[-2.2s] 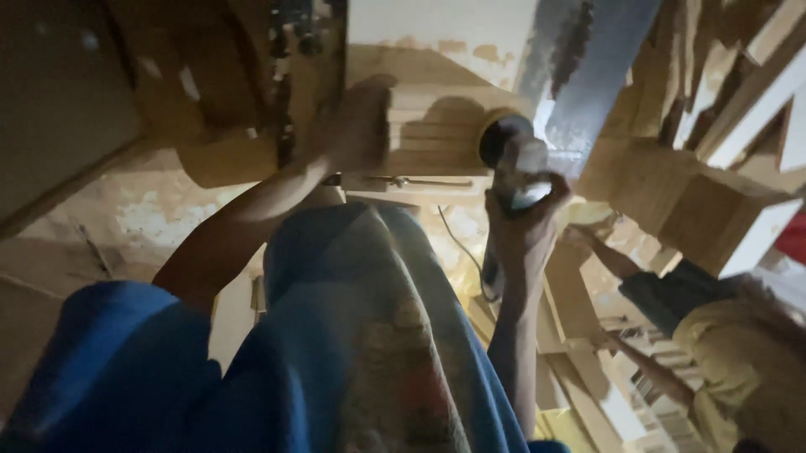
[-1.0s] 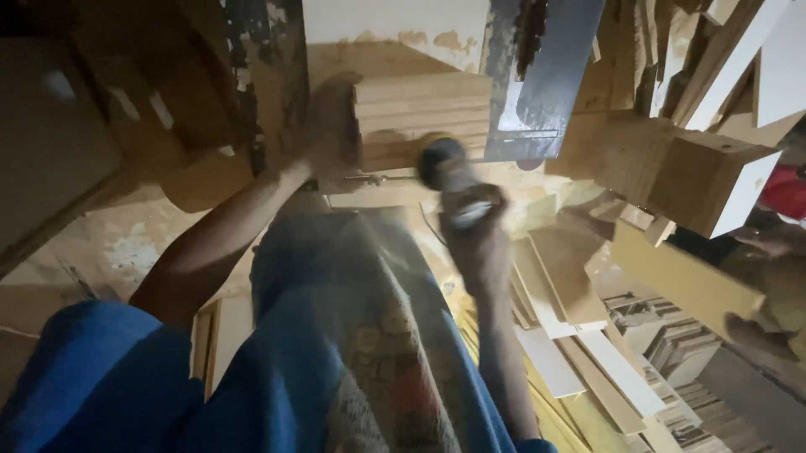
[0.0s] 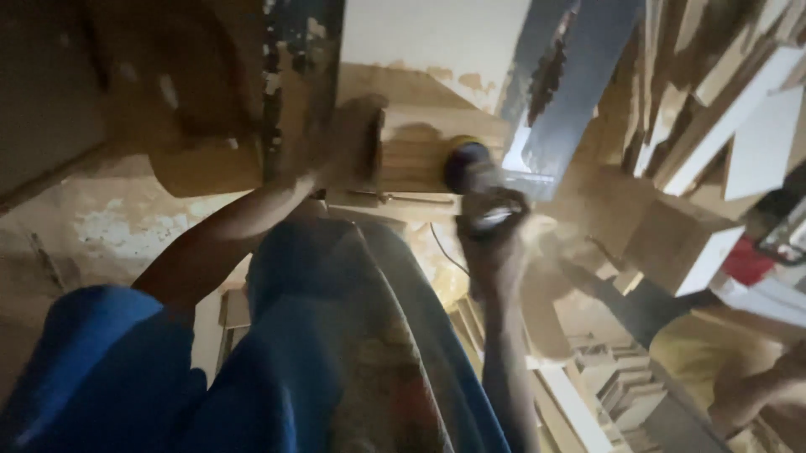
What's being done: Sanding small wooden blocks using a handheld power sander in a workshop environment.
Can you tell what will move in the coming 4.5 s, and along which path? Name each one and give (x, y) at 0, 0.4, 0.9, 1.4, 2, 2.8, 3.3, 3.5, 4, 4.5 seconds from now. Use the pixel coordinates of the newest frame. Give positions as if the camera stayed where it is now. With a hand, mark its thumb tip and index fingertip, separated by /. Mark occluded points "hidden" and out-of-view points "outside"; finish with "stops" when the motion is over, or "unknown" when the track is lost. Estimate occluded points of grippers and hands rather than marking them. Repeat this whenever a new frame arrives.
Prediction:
handheld power sander with yellow disc: (484, 201) (506, 172) (507, 279) (501, 301) (543, 266) (497, 213) (487, 192) (502, 181) (538, 197) (501, 223)
stack of small white-faced wooden blocks: (438, 150) (432, 151) (443, 147) (478, 169) (461, 147) (466, 156) (462, 156) (459, 157) (466, 155) (468, 153)
left hand: (390, 163)/(383, 138) (394, 166)/(379, 97) (445, 190)/(488, 108) (462, 194)/(451, 123) (438, 190)/(420, 99) (453, 187)/(437, 129) (459, 183)/(434, 114) (458, 178)/(430, 108) (448, 185)/(435, 113) (444, 190)/(432, 110)
right hand: (450, 217)/(504, 195) (475, 188)/(534, 163) (489, 275)/(529, 277) (487, 300)/(520, 301) (513, 276)/(582, 258) (479, 237)/(528, 188) (476, 219)/(516, 162) (482, 216)/(532, 157) (496, 226)/(556, 185) (476, 237)/(536, 200)

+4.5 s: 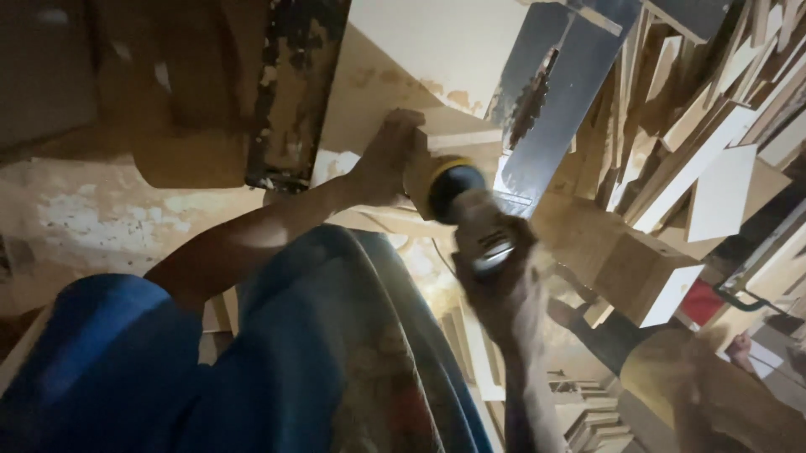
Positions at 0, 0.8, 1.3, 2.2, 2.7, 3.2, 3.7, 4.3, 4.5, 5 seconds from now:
handheld power sander with yellow disc: (481, 234) (440, 261) (483, 265) (533, 238) (501, 321) (468, 267) (426, 183) (484, 190) (507, 216) (505, 227)
stack of small white-faced wooden blocks: (456, 169) (455, 166) (445, 158) (444, 160) (452, 166) (442, 168) (436, 156) (437, 165) stops
left hand: (430, 202)/(425, 125) (414, 195)/(417, 119) (414, 196)/(415, 113) (427, 206)/(416, 107) (441, 195)/(506, 122) (404, 141)/(400, 98) (404, 152)/(401, 112) (392, 147)/(388, 139) (393, 163)/(397, 135) (397, 159)/(390, 146)
right hand: (456, 246)/(515, 215) (419, 283)/(467, 249) (458, 281)/(516, 267) (499, 251)/(558, 235) (482, 327)/(513, 322) (437, 274)/(496, 264) (402, 208)/(451, 180) (455, 201)/(506, 186) (484, 218)/(533, 211) (480, 240)/(527, 231)

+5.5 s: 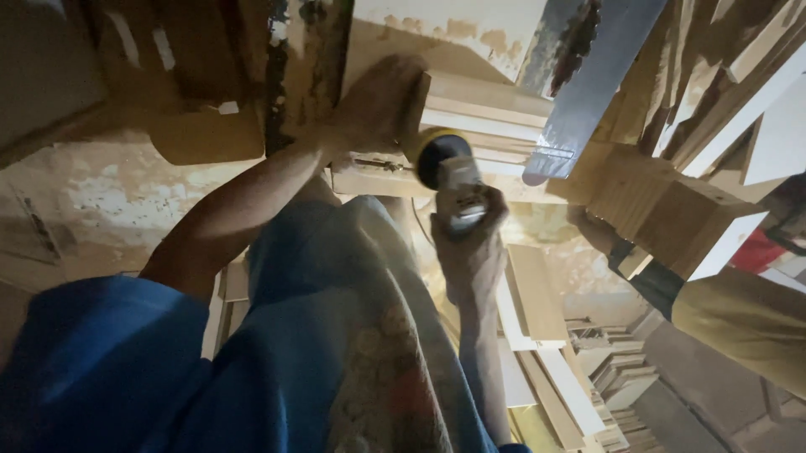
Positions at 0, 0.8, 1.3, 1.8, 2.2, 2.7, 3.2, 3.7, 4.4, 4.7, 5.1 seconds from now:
handheld power sander with yellow disc: (457, 196) (477, 201) (461, 189) (524, 271) (493, 292) (533, 273) (513, 221) (551, 210) (511, 173) (522, 187) (580, 167)
stack of small white-faced wooden blocks: (481, 126) (479, 130) (486, 128) (482, 127) (468, 123) (486, 130) (492, 132) (489, 142) (495, 137) (497, 137) (491, 143)
left hand: (435, 137)/(421, 95) (429, 123)/(426, 100) (430, 129)/(435, 108) (471, 180)/(503, 109) (470, 167)/(524, 92) (461, 184)/(457, 77) (447, 160)/(464, 77) (454, 178)/(459, 90) (466, 175)/(472, 102) (484, 149)/(438, 145) (452, 179)/(468, 92)
right hand: (434, 219)/(488, 193) (453, 221)/(504, 202) (442, 215)/(489, 185) (502, 276)/(546, 271) (472, 292)/(517, 295) (505, 288)/(560, 272) (484, 256)/(546, 224) (514, 234)/(583, 205) (494, 209)/(552, 161) (499, 226)/(560, 174) (544, 194)/(619, 154)

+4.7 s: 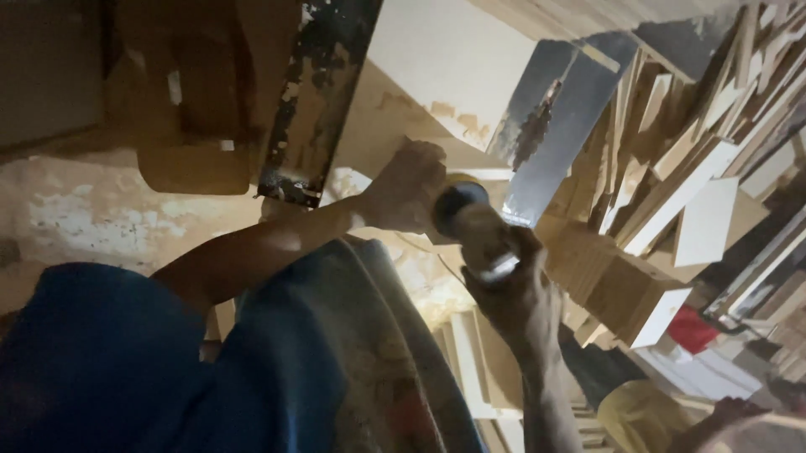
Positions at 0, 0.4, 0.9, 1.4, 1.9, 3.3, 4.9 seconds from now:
handheld power sander with yellow disc: (482, 239) (529, 227) (510, 246) (477, 279) (517, 332) (441, 195) (444, 357)
stack of small white-faced wooden blocks: (463, 196) (460, 201) (456, 203) (458, 197) (462, 197) (431, 178) (484, 22)
left hand: (453, 205)/(414, 197) (424, 229)/(442, 158) (428, 224)/(436, 156) (426, 227)/(433, 154) (429, 249)/(438, 142) (389, 175)/(396, 142) (470, 13)/(447, 16)
right hand: (461, 272)/(514, 231) (500, 246)/(560, 219) (473, 261)/(533, 241) (450, 294)/(502, 278) (492, 341)/(538, 339) (418, 214)/(469, 192) (423, 356)/(444, 368)

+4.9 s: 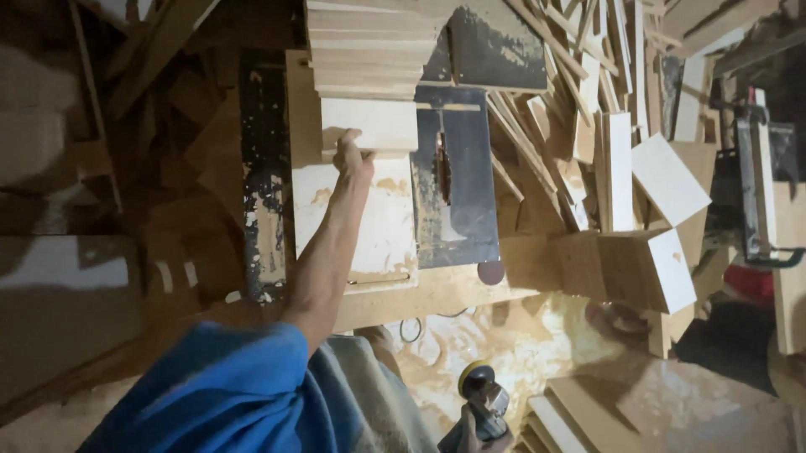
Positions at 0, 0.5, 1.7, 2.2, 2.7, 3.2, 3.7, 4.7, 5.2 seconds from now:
handheld power sander with yellow disc: (485, 409) (479, 448) outside outside outside outside outside (498, 435) (461, 345)
stack of small white-faced wooden blocks: (655, 269) (655, 269) (616, 256) (611, 249) (612, 249) (621, 260) (637, 279) (387, 230) (361, 234)
left hand: (357, 128)/(350, 138) (400, 198)/(387, 193) (600, 282)/(608, 247) (595, 279)/(589, 242) (597, 290)/(585, 248) (615, 291)/(578, 248) (659, 282)/(622, 263) (367, 277)/(366, 200) (350, 281)/(300, 215)
right hand: (461, 415)/(494, 424) (468, 444)/outside outside outside outside outside outside (483, 435)/(510, 439) (446, 357)/(481, 341)

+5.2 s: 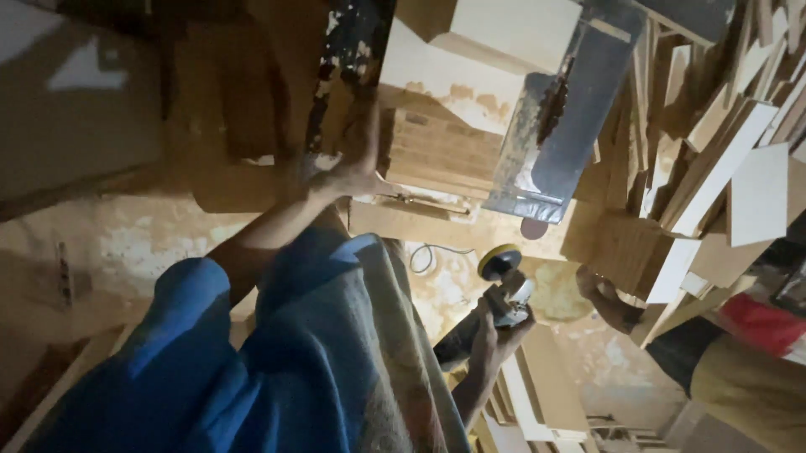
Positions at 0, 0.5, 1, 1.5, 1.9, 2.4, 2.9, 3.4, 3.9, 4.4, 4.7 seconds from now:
handheld power sander with yellow disc: (502, 302) (479, 227) (439, 165) (465, 173) (472, 168) (498, 174) (513, 188) (468, 198) (426, 198) (447, 226) (514, 213)
stack of small white-faced wooden blocks: (443, 156) (458, 164) (451, 148) (450, 156) (448, 160) (450, 159) (450, 156) (453, 153) stops
left hand: (410, 200)/(383, 109) (412, 195)/(414, 113) (421, 140)/(419, 101) (420, 140)/(421, 102) (414, 141)/(418, 103) (412, 151)/(423, 114) (413, 147)/(429, 110) (411, 136)/(427, 97) (409, 135)/(427, 97) (410, 143)/(435, 110) (404, 135)/(428, 99)
right hand: (486, 309)/(521, 303) (449, 238)/(507, 216) (420, 188)/(463, 155) (443, 199)/(486, 170) (451, 196)/(495, 166) (471, 192)/(517, 170) (488, 199)/(535, 189) (446, 215)/(490, 194) (417, 218)/(454, 191) (434, 237)/(471, 222) (481, 228)/(530, 213)

